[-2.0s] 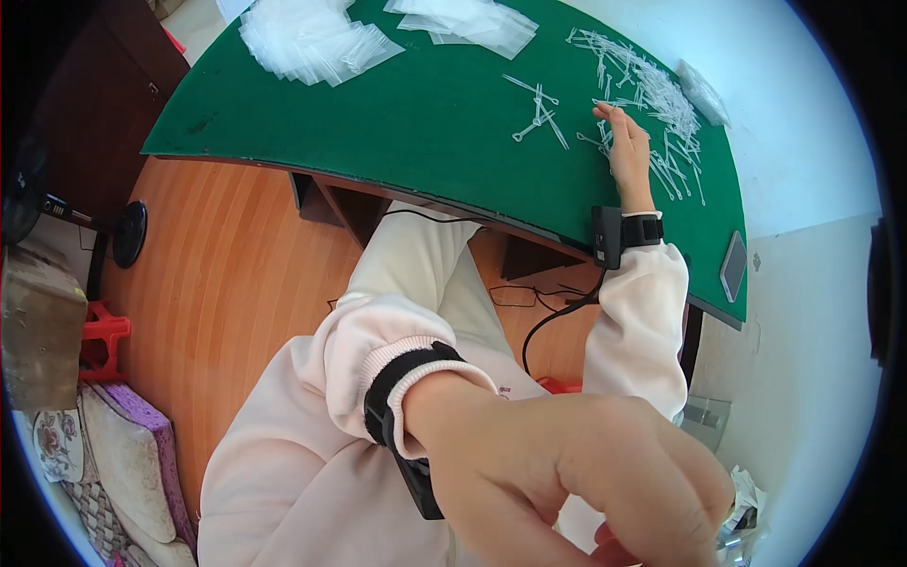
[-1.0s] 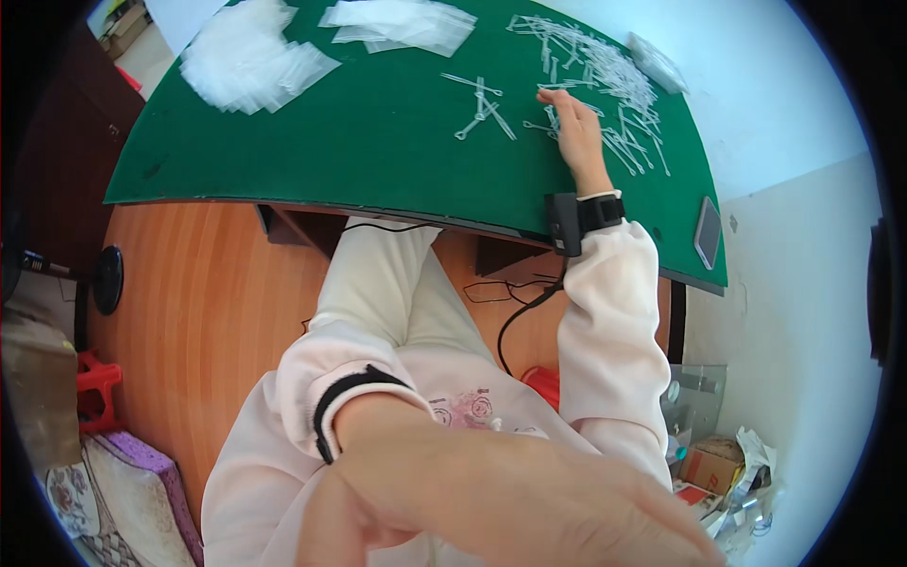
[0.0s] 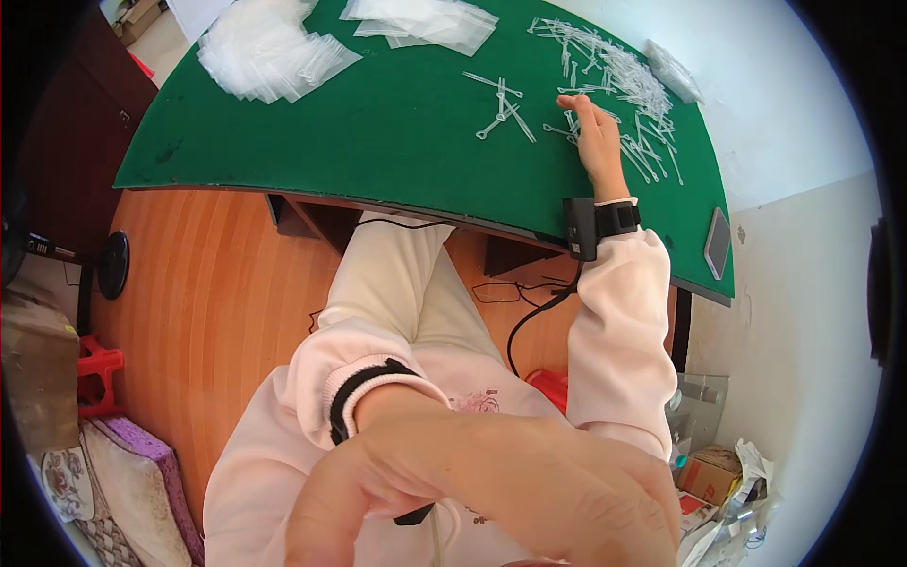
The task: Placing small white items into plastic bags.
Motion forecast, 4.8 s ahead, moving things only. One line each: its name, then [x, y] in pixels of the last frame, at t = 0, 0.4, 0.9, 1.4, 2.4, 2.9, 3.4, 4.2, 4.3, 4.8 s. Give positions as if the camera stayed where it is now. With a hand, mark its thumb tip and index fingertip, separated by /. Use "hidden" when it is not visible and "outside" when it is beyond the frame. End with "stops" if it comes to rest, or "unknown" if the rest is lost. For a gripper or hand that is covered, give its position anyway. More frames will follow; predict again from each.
right hand: [581, 97]/[561, 100] [585, 99]/[568, 102] [578, 97]/[561, 103] [577, 97]/[560, 101] [576, 98]/[559, 102] [576, 98]/[559, 102] [571, 99]/[556, 103] [558, 125]/[558, 114] [557, 131]/[557, 126] [534, 81]/[535, 80]

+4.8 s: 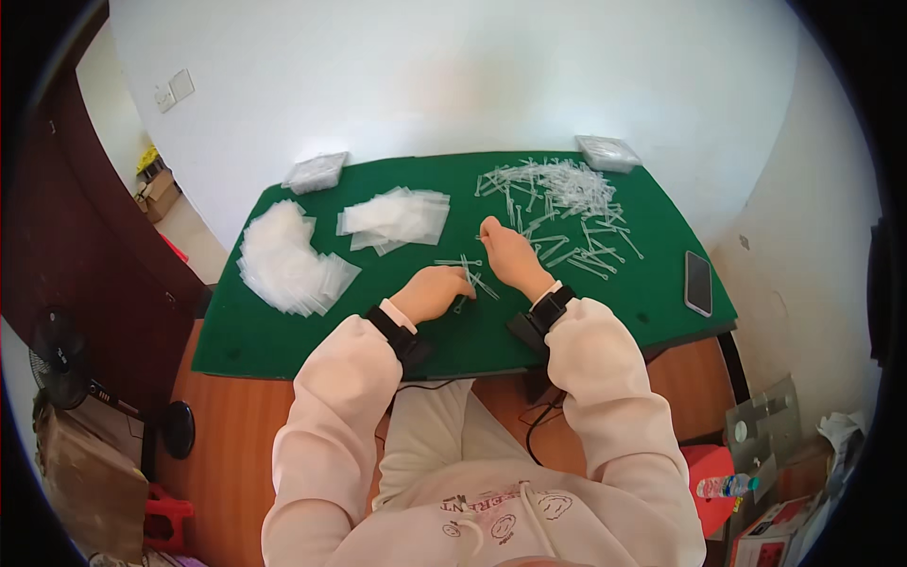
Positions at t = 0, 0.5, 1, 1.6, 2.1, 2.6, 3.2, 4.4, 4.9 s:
bunch of clear plastic picks: [471, 276] [489, 272] [475, 272] [453, 246] [451, 224] [475, 264] [471, 243] [475, 245] [464, 227]
left hand: [455, 292]/[471, 290] [478, 286]/[478, 287] [462, 275]/[453, 267] [434, 256]/[427, 255] [448, 241]/[457, 238] [479, 266]/[478, 258] [466, 259]/[467, 255] [470, 238]/[477, 244] [473, 236]/[474, 243]
right hand: [490, 244]/[491, 242] [481, 264]/[483, 262] [482, 270]/[484, 266] [494, 255]/[484, 250] [492, 248]/[488, 237] [537, 243]/[541, 243] [535, 250]/[533, 247] [488, 255]/[482, 252] [529, 239]/[531, 235]

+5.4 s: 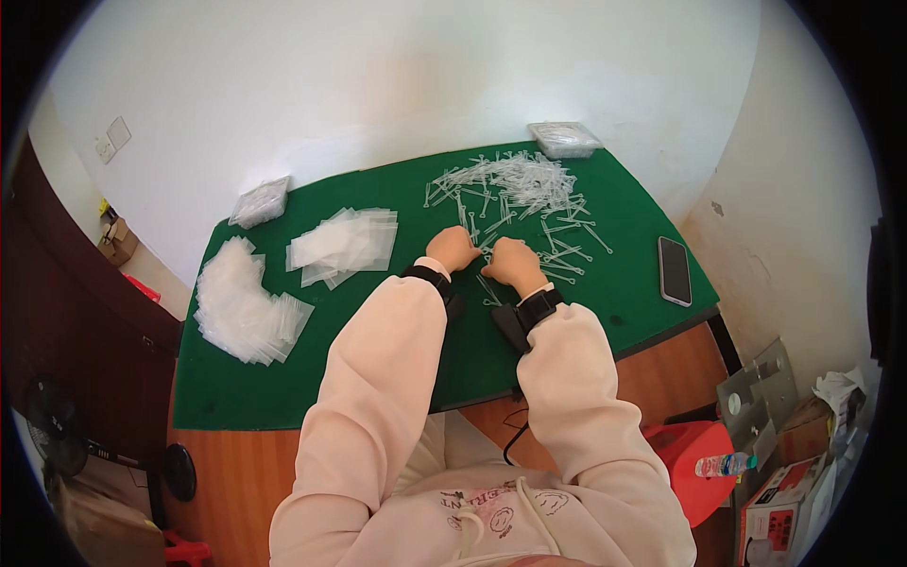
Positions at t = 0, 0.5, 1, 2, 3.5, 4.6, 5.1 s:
bunch of clear plastic picks: [476, 251] [421, 245] [414, 273] [488, 295] [415, 263] [412, 273] [423, 281]
left hand: [477, 252]/[466, 251] [415, 258]/[428, 251] [417, 264]/[424, 271] [483, 297]/[483, 292] [415, 273]/[422, 266] [415, 265]/[424, 278] [414, 265]/[415, 268]
right hand: [487, 270]/[500, 264] [460, 253]/[459, 251] [444, 268]/[438, 267] [490, 256]/[495, 251] [452, 251]/[443, 253] [440, 268]/[436, 271] [420, 259]/[415, 261]

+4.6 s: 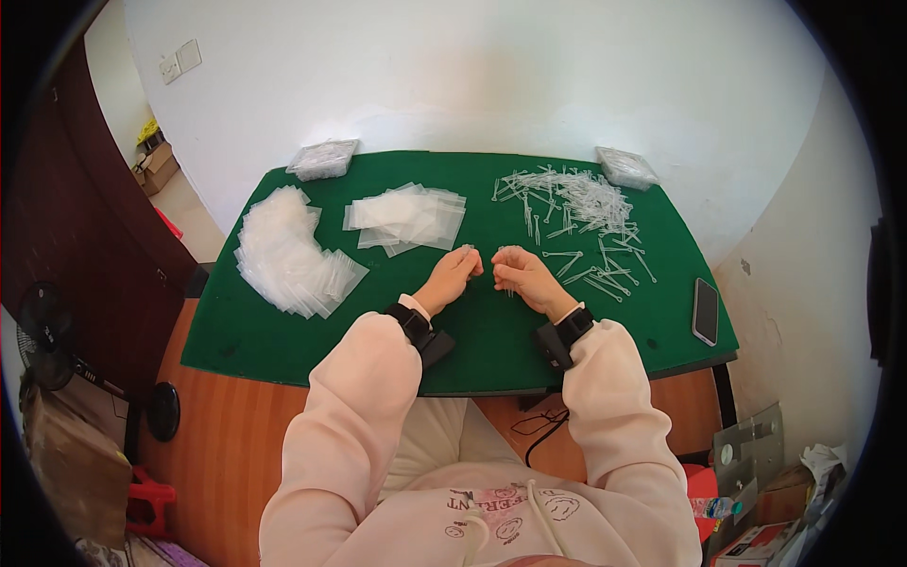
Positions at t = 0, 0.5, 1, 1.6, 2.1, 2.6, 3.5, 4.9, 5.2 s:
small clear plastic bag: hidden hidden hidden [407, 240] [378, 223] [454, 277] [462, 280] [468, 264] [470, 263]
left hand: [477, 253]/[481, 268] [476, 252]/[475, 256] [433, 234]/[419, 221] [409, 251]/[399, 234] [402, 222]/[397, 216] [461, 301]/[469, 265] [468, 303]/[476, 258] [474, 284]/[480, 233] [479, 281]/[481, 238]
right hand: [500, 261]/[495, 263] [481, 248]/[475, 249] [467, 268]/[457, 253] [468, 258]/[467, 261] [461, 267]/[462, 269] [472, 255]/[469, 265] [471, 256]/[471, 268] [470, 267]/[466, 262] [468, 268]/[468, 264]

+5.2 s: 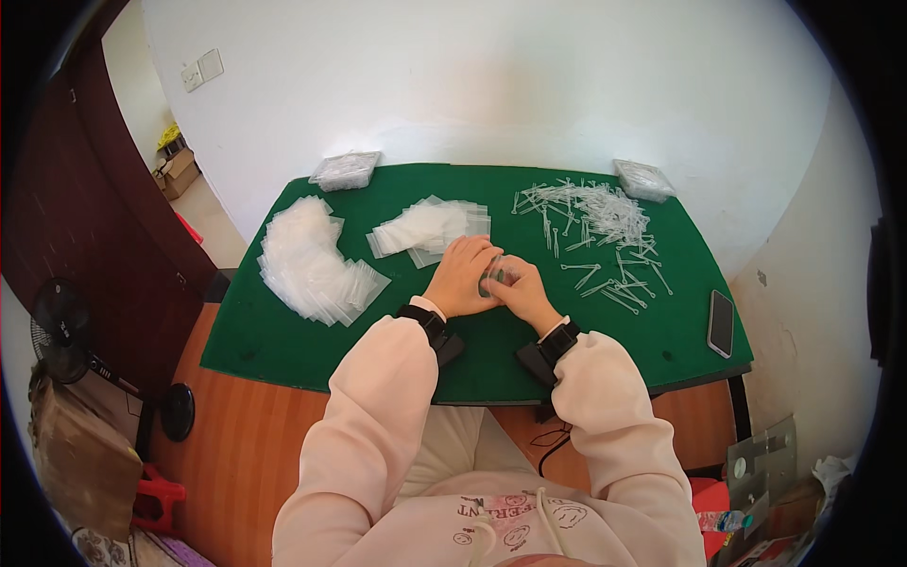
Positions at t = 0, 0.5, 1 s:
bunch of clear plastic picks: [502, 275] [505, 272] [541, 262]
left hand: [499, 293]/[501, 251] [491, 274]/[500, 253] [497, 290]/[495, 251]
right hand: [488, 280]/[489, 276] [487, 279]/[494, 274] [557, 239]/[538, 247]

